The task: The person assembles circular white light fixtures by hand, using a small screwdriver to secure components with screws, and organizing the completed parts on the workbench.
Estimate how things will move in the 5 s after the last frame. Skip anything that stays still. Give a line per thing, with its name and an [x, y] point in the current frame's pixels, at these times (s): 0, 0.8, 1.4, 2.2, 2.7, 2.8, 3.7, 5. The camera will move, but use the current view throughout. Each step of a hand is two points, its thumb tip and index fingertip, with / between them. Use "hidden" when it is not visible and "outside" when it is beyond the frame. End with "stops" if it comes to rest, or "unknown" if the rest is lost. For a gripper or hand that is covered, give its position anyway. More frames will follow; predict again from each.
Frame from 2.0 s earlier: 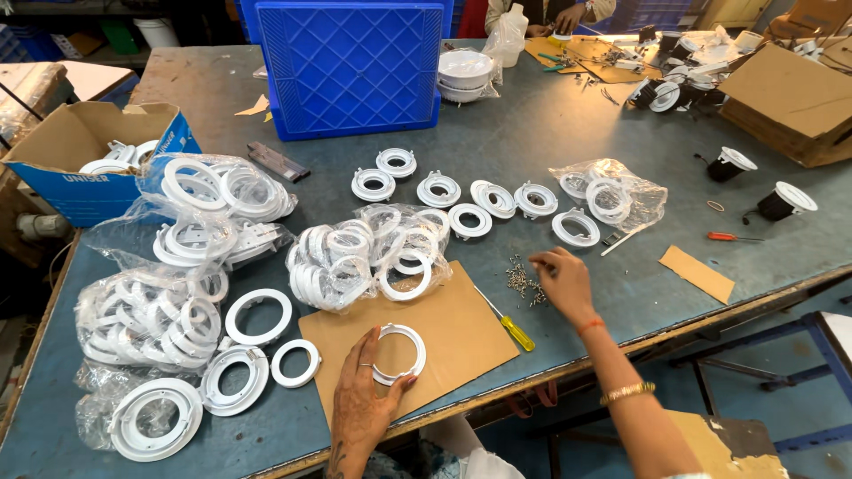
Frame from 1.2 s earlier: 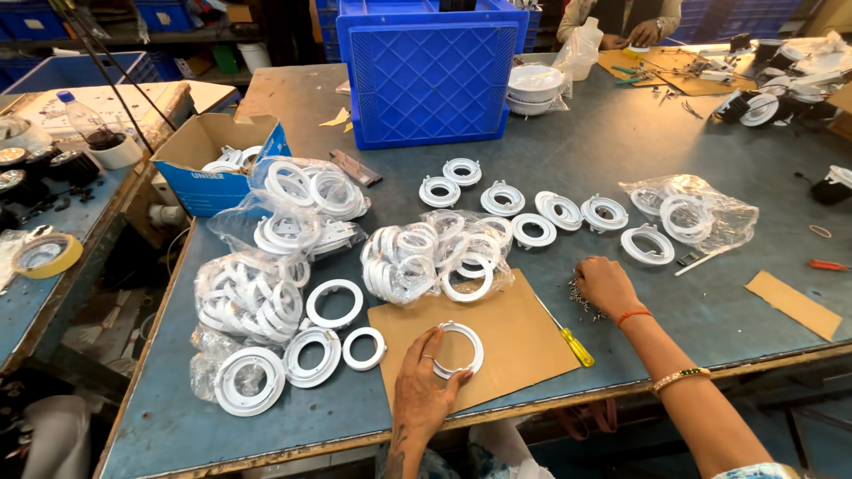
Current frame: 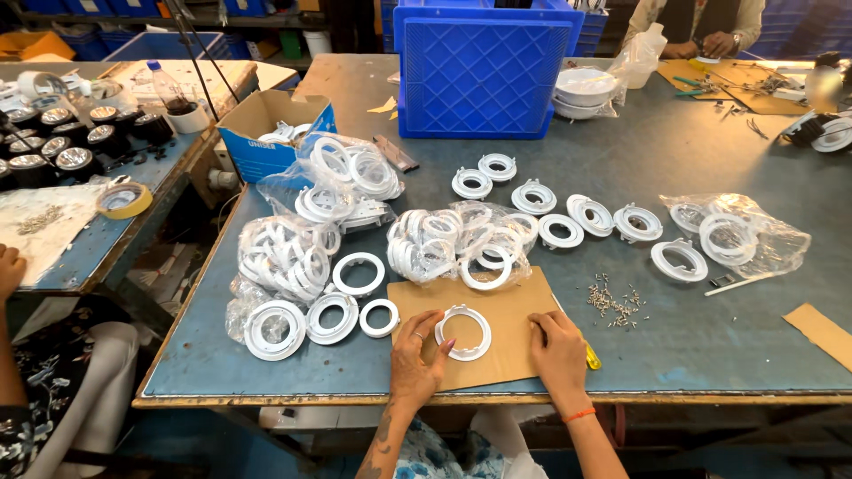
white inner plastic ring: hidden [439, 257] [435, 258] [461, 285] [486, 320] [481, 322] [486, 354] [466, 327]
left hand: [451, 342]/[442, 314] [432, 287]/[433, 269] [425, 277]/[433, 265] [433, 281]/[447, 285] [457, 318]/[474, 325] [451, 323]/[468, 328] [467, 360]/[474, 346] [469, 355]/[445, 301]
right hand: [533, 324]/[531, 317] [548, 321]/[546, 315] [549, 319]/[546, 313] [557, 321]/[552, 313] [561, 318]/[560, 310] [560, 318]/[559, 306] [509, 361]/[496, 353] [475, 343]/[468, 338]

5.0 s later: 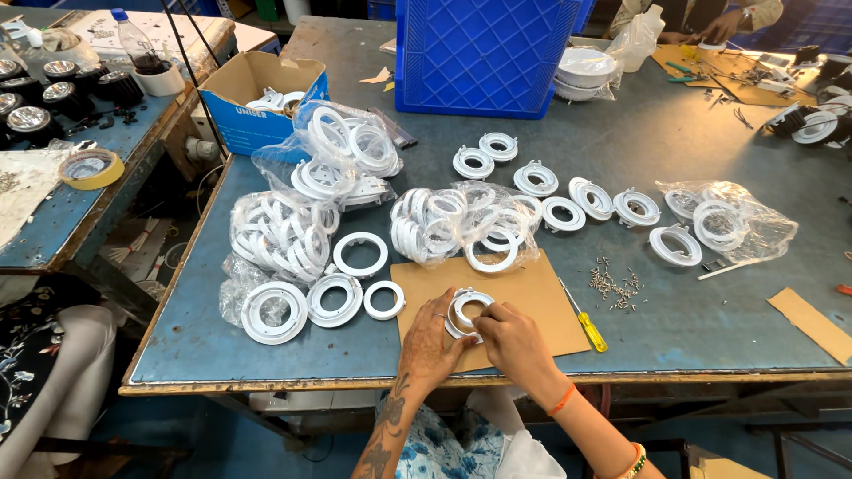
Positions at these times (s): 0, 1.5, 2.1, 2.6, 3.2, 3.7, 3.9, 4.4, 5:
left hand: [475, 341]/[451, 286] [481, 342]/[456, 287] [468, 336]/[464, 310] [470, 338]/[461, 304] [470, 336]/[457, 302] [470, 337]/[452, 287] stops
right hand: [482, 329]/[474, 324] [485, 324]/[473, 325] [480, 328]/[468, 323] [479, 327]/[468, 324] [477, 326]/[464, 322] [479, 327]/[462, 324] [478, 325]/[461, 326] [475, 326]/[467, 325] [568, 301]/[566, 288]

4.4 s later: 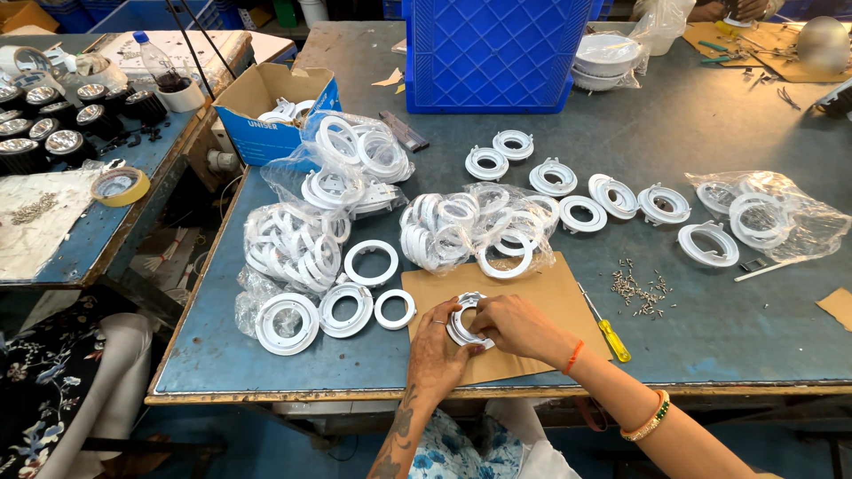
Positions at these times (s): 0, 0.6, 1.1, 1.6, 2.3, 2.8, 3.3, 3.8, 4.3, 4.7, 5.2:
yellow-handled screwdriver: [603, 322] [600, 317] [603, 324] [652, 305] [666, 322] [666, 324] [666, 322] [662, 309] [498, 359] [503, 363] [504, 363]
left hand: [482, 347]/[458, 304] [482, 346]/[459, 303] [480, 349]/[461, 307] [481, 327]/[478, 312] [609, 292]/[624, 289] [616, 292]/[621, 290] [635, 278]/[632, 267] [466, 303]/[457, 295] [460, 330]/[453, 320] [460, 332]/[457, 323] [462, 337]/[460, 326]
right hand: [484, 335]/[476, 334] [581, 310]/[579, 296] [604, 334]/[612, 327] [657, 318]/[655, 314] [679, 332]/[664, 315] [677, 335]/[665, 318] [675, 334]/[666, 318] [664, 320]/[663, 309] [504, 368]/[496, 351] stops

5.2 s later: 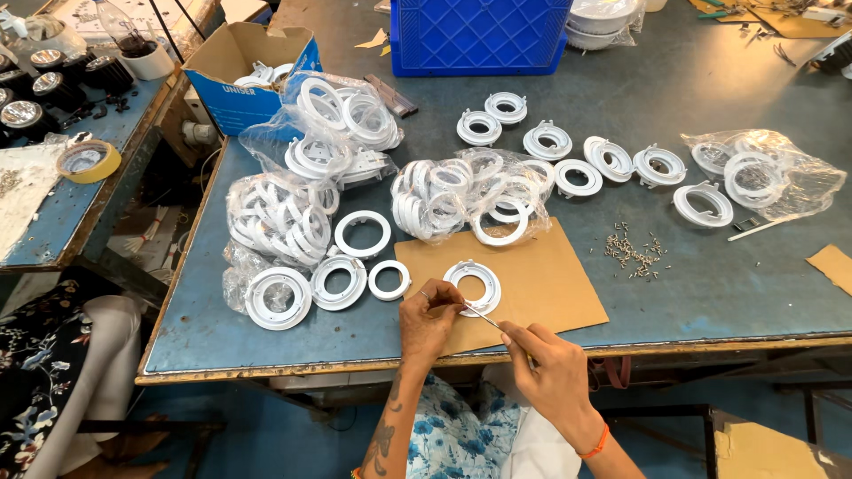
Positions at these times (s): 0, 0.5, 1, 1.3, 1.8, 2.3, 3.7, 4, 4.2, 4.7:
yellow-handled screwdriver: [503, 330] [509, 328] [508, 338] [506, 338] [518, 340] [529, 362] [526, 346] [528, 345] [530, 346] [520, 343]
left hand: [460, 306]/[458, 295] [457, 307]/[461, 298] [466, 304]/[470, 281] [463, 304]/[464, 272] [454, 300]/[443, 254] [481, 319]/[453, 236] [481, 317]/[483, 296] stops
right hand: [508, 337]/[500, 323] [512, 330]/[506, 324] [517, 326]/[505, 339] [516, 327]/[502, 341] [528, 328]/[505, 340] [536, 372]/[525, 368] [529, 353]/[528, 341] [530, 352]/[529, 341] [529, 349]/[528, 339] [527, 356]/[517, 336]

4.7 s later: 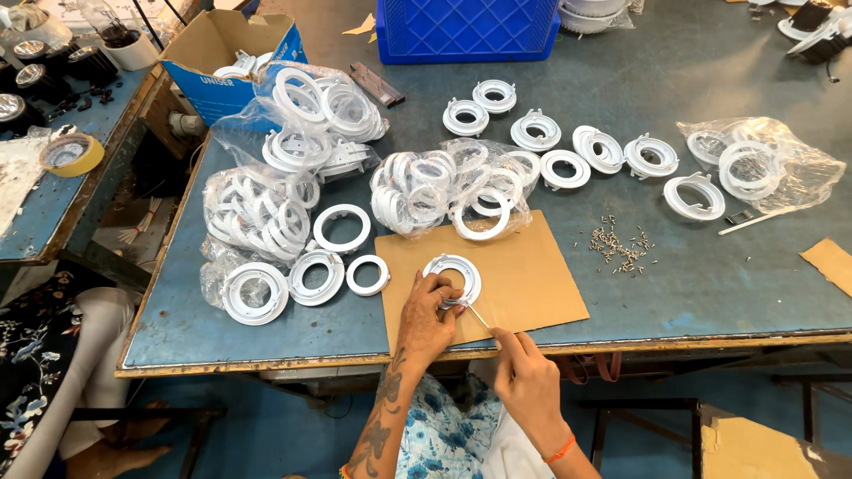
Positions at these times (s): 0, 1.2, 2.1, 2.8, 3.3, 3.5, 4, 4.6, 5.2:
right hand: [504, 350]/[495, 329] [493, 344]/[505, 334] [503, 331]/[506, 325] [498, 338]/[503, 330] [501, 338]/[503, 320] [503, 329]/[505, 316] [496, 338]/[502, 317] [497, 333]/[496, 324] [492, 330]/[496, 322]

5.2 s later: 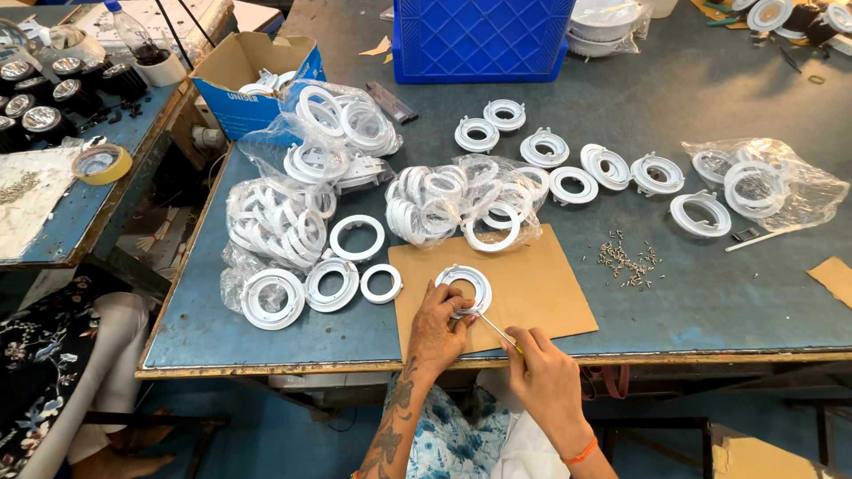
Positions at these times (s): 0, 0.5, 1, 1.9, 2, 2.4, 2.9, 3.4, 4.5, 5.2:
yellow-handled screwdriver: [511, 342] [570, 354] [645, 337] [615, 257] [616, 256] [636, 246] [633, 245] [641, 246] [620, 244] [598, 305]
left hand: [471, 317]/[474, 302] [483, 316]/[458, 285] [465, 314]/[464, 251] [491, 322]/[451, 257] [486, 318]/[451, 259] [480, 317]/[447, 254] [470, 312]/[447, 255] [473, 299]/[437, 253] [482, 310]/[443, 253] [479, 315]/[446, 252]
right hand: [505, 343]/[509, 335] [565, 354]/[570, 347] [652, 341]/[646, 335] [612, 265]/[611, 257] [613, 263]/[611, 257] [629, 255]/[627, 250] [627, 254]/[624, 249] [630, 254]/[631, 252] [622, 249]/[618, 244] [582, 297]/[583, 288]

